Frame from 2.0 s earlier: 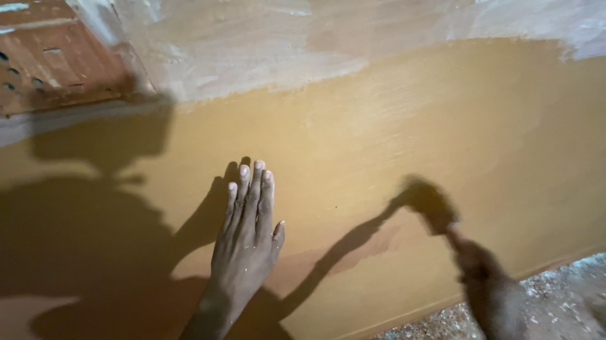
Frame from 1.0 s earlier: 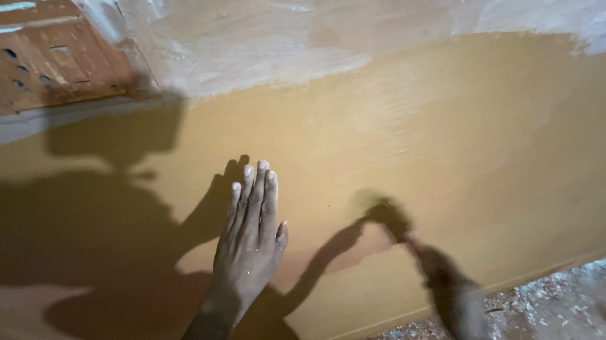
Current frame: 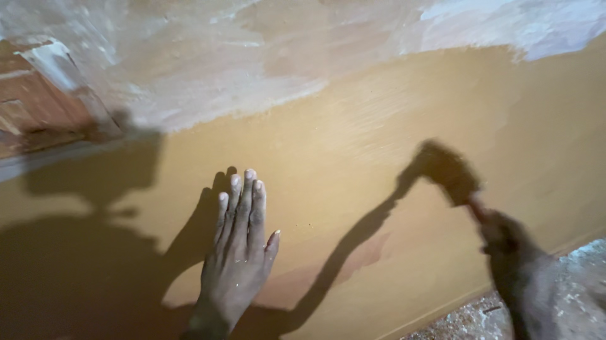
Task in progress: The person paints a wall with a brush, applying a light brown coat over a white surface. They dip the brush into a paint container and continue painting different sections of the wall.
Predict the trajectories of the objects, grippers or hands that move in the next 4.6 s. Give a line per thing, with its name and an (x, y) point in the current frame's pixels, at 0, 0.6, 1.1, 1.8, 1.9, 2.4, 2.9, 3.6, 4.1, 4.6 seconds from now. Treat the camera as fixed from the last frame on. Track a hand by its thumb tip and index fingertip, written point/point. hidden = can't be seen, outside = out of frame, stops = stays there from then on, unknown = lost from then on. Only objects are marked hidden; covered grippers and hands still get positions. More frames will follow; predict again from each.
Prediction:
wooden-handled paintbrush: (468, 195) (336, 260) (479, 222) (336, 291) (373, 262) (369, 273) (391, 270) (281, 312) (470, 215) (337, 243)
left hand: (280, 231)/(257, 182) (271, 236)/(261, 189) (263, 255)/(246, 210) (274, 259)/(269, 215) (267, 260)/(262, 217) (259, 269)/(245, 224) (254, 268)/(239, 221) (235, 279)/(203, 229) (233, 286)/(198, 231) (265, 304)/(227, 223)
right hand: (487, 228)/(491, 215) (370, 287)/(371, 262) (485, 256)/(492, 243) (366, 317)/(363, 297) (404, 283)/(392, 274) (374, 307)/(379, 298) (402, 299)/(405, 283) (331, 307)/(313, 304) (469, 245)/(481, 232) (364, 278)/(366, 254)

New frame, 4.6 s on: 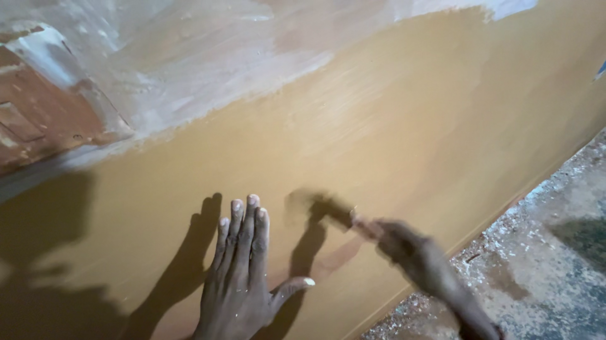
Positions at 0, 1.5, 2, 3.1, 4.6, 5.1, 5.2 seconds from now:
wooden-handled paintbrush: (348, 219) (396, 233) (486, 181) (425, 235) (443, 211) (368, 266) (365, 282)
left hand: (308, 286)/(255, 213) (404, 234)/(360, 167) (394, 244)/(359, 198) (329, 316)/(288, 256) (348, 284)/(312, 229) (362, 275)/(323, 220) (367, 272)/(329, 218)
right hand: (382, 246)/(378, 224) (433, 245)/(423, 231) (496, 208)/(502, 198) (427, 254)/(428, 244) (455, 233)/(456, 217) (405, 288)/(396, 275) (406, 302)/(394, 284)

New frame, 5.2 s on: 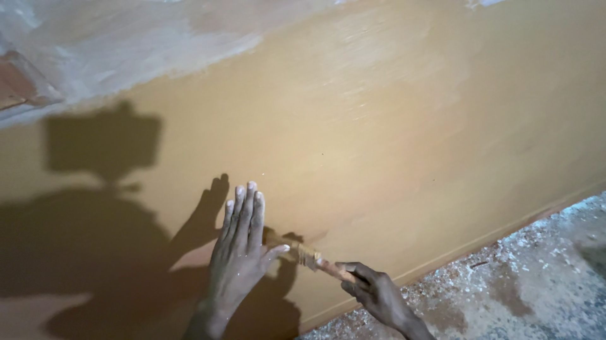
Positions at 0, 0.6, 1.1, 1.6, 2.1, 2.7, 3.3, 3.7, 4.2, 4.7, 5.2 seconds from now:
wooden-handled paintbrush: (315, 262) (540, 251) (357, 226) (457, 160) (368, 174) (325, 176) (465, 108) (309, 169) (471, 99) (314, 180) (440, 140)
left hand: (290, 249)/(256, 194) (279, 267)/(243, 208) (267, 220)/(231, 161) (273, 215)/(238, 159) (276, 201)/(256, 156) (278, 210)/(252, 161) (249, 218)/(215, 167) (259, 219)/(224, 165) (251, 220)/(217, 167) (255, 225)/(222, 173) (273, 217)/(246, 167)
right hand: (348, 287)/(344, 269) (509, 261)/(507, 246) (401, 261)/(386, 256) (461, 207)/(456, 189) (400, 208)/(393, 191) (361, 218)/(352, 214) (462, 146)/(459, 141) (357, 198)/(347, 196) (466, 131)/(462, 131) (343, 210)/(340, 217) (444, 177)/(439, 176)

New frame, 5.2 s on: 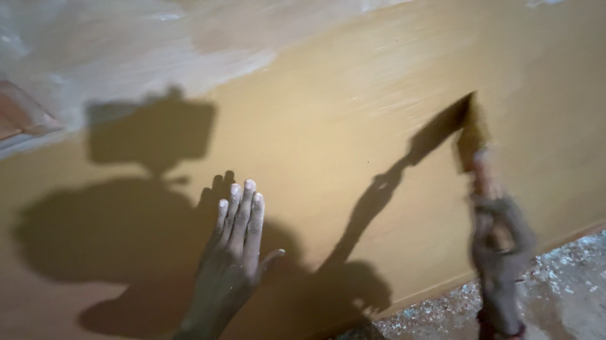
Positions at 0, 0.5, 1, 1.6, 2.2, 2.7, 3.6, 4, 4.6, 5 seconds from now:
wooden-handled paintbrush: (478, 162) (438, 186) (382, 221) (507, 193) (501, 190) (395, 215) (470, 162) (430, 151) (582, 123) (368, 190)
left hand: (283, 250)/(255, 196) (294, 244)/(265, 191) (314, 233)/(290, 185) (319, 238)/(295, 187) (318, 233)/(295, 183) (320, 221)/(303, 176) (316, 221)/(291, 170) (322, 229)/(288, 173) (324, 234)/(288, 173) (337, 230)/(298, 165)
right hand: (482, 206)/(476, 204) (466, 228)/(457, 223) (422, 267)/(418, 264) (511, 232)/(505, 225) (521, 235)/(511, 230) (443, 248)/(437, 245) (499, 203)/(493, 195) (458, 203)/(450, 193) (586, 182)/(569, 174) (421, 227)/(411, 228)

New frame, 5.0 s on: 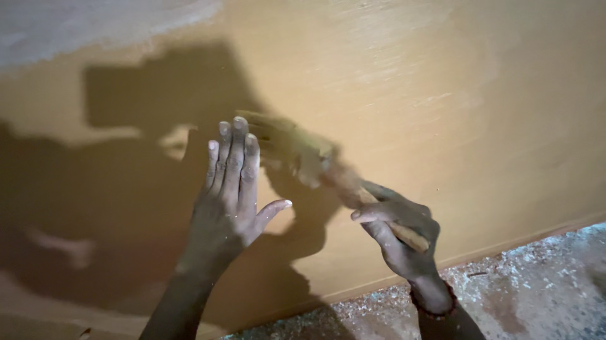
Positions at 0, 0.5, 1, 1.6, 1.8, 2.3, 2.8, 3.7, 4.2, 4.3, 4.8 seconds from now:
wooden-handled paintbrush: (327, 170) (522, 128) (397, 171) (336, 231) (407, 198) (359, 227) (467, 208) (404, 213) (285, 221) (347, 206) (222, 239)
left hand: (290, 208)/(248, 136) (285, 209)/(248, 138) (283, 212)/(256, 146) (282, 203)/(274, 152) (286, 211)/(268, 158) (297, 220)/(280, 163) (271, 219)/(250, 163) (202, 229)/(163, 169) (182, 221)/(135, 165) (170, 221)/(119, 166) (142, 223)/(81, 171)
right hand: (375, 213)/(365, 212) (518, 181)/(507, 175) (419, 206)/(416, 211) (366, 277)/(366, 272) (420, 238)/(416, 234) (395, 275)/(391, 258) (464, 246)/(457, 242) (399, 254)/(397, 249) (316, 265)/(312, 258) (360, 255)/(353, 248) (255, 277)/(248, 275)

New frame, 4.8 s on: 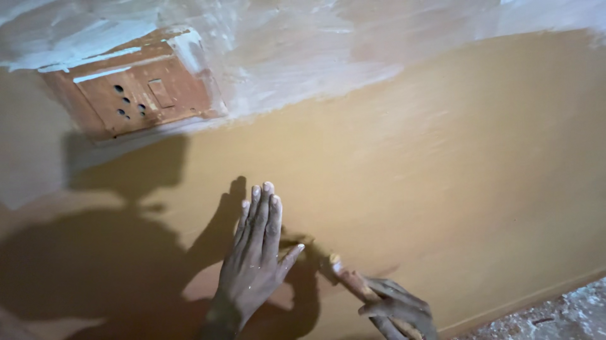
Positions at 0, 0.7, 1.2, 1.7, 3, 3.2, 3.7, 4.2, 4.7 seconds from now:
wooden-handled paintbrush: (336, 270) (385, 220) (510, 197) (396, 209) (552, 154) (409, 165) (484, 180) (362, 232) (504, 195)
left hand: (302, 246)/(274, 196) (279, 252)/(249, 198) (284, 259)/(254, 207) (326, 266)/(291, 216) (287, 269)/(253, 213) (297, 261)/(266, 204) (302, 261)/(270, 205) (320, 249)/(295, 193) (323, 247)/(296, 190)
right hand: (377, 308)/(371, 305) (410, 268)/(406, 263) (505, 249)/(499, 243) (437, 247)/(432, 245) (544, 181)/(541, 178) (431, 207)/(425, 201) (494, 218)/(488, 211) (402, 267)/(396, 267) (505, 224)/(501, 219)

